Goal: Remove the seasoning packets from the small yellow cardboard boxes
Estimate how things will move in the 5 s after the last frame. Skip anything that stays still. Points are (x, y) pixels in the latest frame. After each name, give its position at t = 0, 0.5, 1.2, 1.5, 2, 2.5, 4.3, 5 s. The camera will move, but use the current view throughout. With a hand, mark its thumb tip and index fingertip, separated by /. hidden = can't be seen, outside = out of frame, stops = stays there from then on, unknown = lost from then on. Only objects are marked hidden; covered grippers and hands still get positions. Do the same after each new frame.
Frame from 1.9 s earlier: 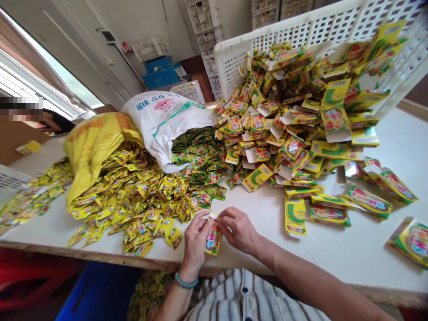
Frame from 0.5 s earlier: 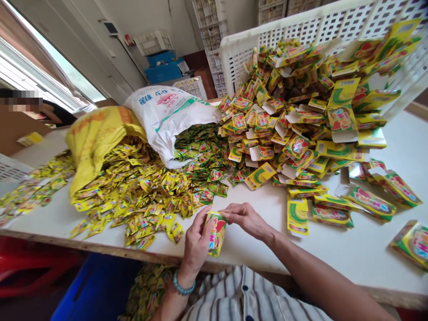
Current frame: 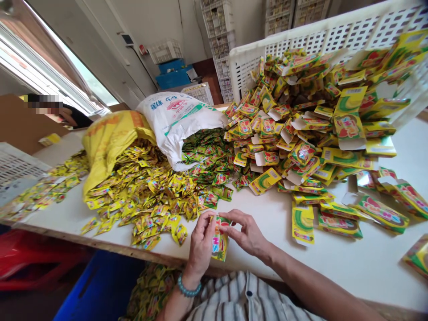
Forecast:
small yellow cardboard box: (219, 238) (130, 302) hidden hidden hidden hidden hidden hidden
small yellow cardboard box: (303, 224) (297, 219) (244, 239) (244, 239) (244, 239) (244, 239) (227, 229) (222, 228)
bunch of yellow and green seasoning packets: hidden hidden hidden (226, 205) (242, 200) (231, 203) hidden (232, 203)
left hand: (215, 219)/(217, 216) (149, 245)/(142, 235) (191, 226)/(199, 211) (193, 213)/(194, 204) (214, 197)/(212, 193) (231, 209)/(223, 205) (234, 222)/(232, 213) (227, 218)/(225, 209)
right hand: (220, 228)/(215, 220) (286, 215)/(292, 199) (212, 203)/(202, 195) (226, 208)/(226, 206) (238, 197)/(245, 194) (233, 204)/(239, 194) unknown

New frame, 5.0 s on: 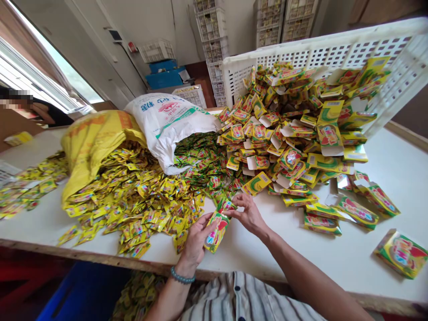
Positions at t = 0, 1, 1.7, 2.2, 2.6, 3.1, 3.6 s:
left hand: (221, 222)/(219, 213) (217, 217)/(213, 208) (215, 221)/(208, 211) (215, 222)/(209, 213) (211, 219)/(208, 214) (205, 217)/(201, 211) (210, 222)/(205, 214)
right hand: (222, 211)/(227, 213) (219, 214)/(218, 217) (217, 219)/(214, 213) (220, 216)/(216, 215) (221, 219)/(218, 219) (211, 226)/(209, 215) (218, 218)/(215, 218)

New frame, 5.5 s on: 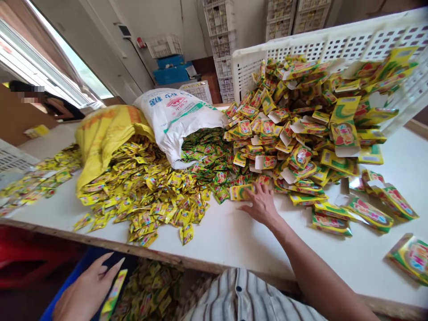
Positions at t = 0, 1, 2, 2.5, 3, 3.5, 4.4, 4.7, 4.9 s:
small yellow cardboard box: (242, 192) (236, 230) (236, 230) (236, 230) (234, 222) (231, 222) (224, 224) (227, 226) (226, 227)
small yellow cardboard box: (265, 183) (258, 200) stops
bunch of yellow and green seasoning packets: hidden (222, 199) (234, 203) (236, 202) (249, 201) (242, 206) (242, 208) stops
left hand: (117, 256)/(113, 256) (182, 218)/(180, 218) (229, 208)/(223, 205) (235, 208)/(225, 205) (235, 231)/(235, 212) unknown
right hand: (240, 205)/(244, 190) (222, 208)/(224, 204) unknown

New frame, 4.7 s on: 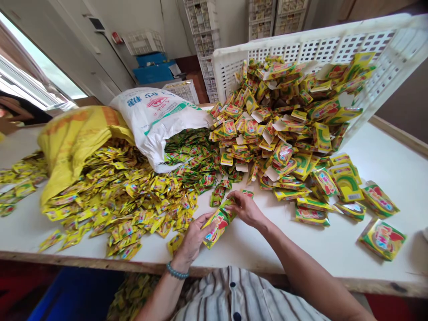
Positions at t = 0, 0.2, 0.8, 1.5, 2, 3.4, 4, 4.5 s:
small yellow cardboard box: (216, 228) (215, 229) (214, 231) (216, 226) (211, 224) (208, 227) (202, 230) hidden
left hand: (218, 223)/(219, 214) (219, 222)/(218, 214) (219, 221)/(217, 214) (216, 214)/(215, 210) (209, 215)/(199, 205) (207, 212)/(205, 209) (203, 212)/(202, 209) unknown
right hand: (226, 207)/(227, 200) (225, 210)/(222, 202) (224, 211)/(223, 201) (223, 206)/(219, 196) (215, 214)/(214, 207) (218, 211)/(211, 212) (208, 228)/(205, 207) (224, 204)/(219, 195)

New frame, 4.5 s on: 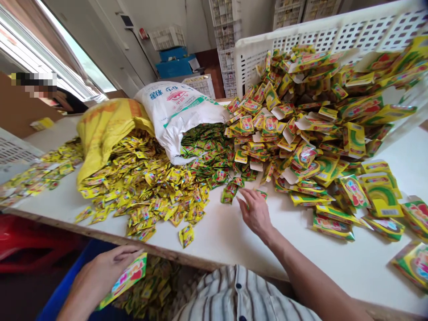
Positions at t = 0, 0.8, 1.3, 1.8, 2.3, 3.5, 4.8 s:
small yellow cardboard box: (259, 196) (258, 203) (258, 203) (258, 203) (258, 203) (234, 221) (239, 224)
bunch of yellow and green seasoning packets: hidden (232, 204) (232, 207) (245, 194) (252, 188) (246, 200) (243, 201)
right hand: (236, 202)/(232, 192) (236, 198)/(234, 193) (232, 204)/(236, 205) (242, 196)/(244, 193) (255, 187)/(258, 189) (242, 201)/(242, 196) (239, 197)/(243, 199)

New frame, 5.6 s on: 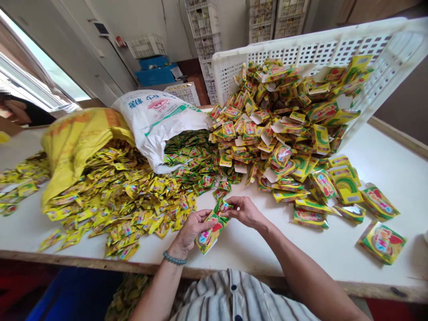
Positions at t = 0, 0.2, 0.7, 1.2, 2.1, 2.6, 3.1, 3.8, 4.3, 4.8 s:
small yellow cardboard box: (209, 234) (209, 234) (212, 233) (213, 234) (208, 220) (211, 225) (211, 230) (208, 229) (202, 232) hidden
left hand: (219, 223)/(219, 216) (218, 223)/(219, 216) (221, 224)/(219, 214) (223, 223)/(220, 212) (208, 206)/(200, 199) (215, 217)/(209, 207) (214, 218)/(210, 211) (208, 213)/(208, 209) (205, 214)/(203, 207) unknown
right hand: (220, 215)/(222, 210) (222, 214)/(223, 205) (223, 218)/(222, 213) (225, 220)/(223, 215) (216, 210)/(217, 201) (216, 211)/(220, 214) (215, 213)/(216, 217) (216, 212)/(211, 216) (209, 219)/(203, 214) (252, 185)/(245, 181)

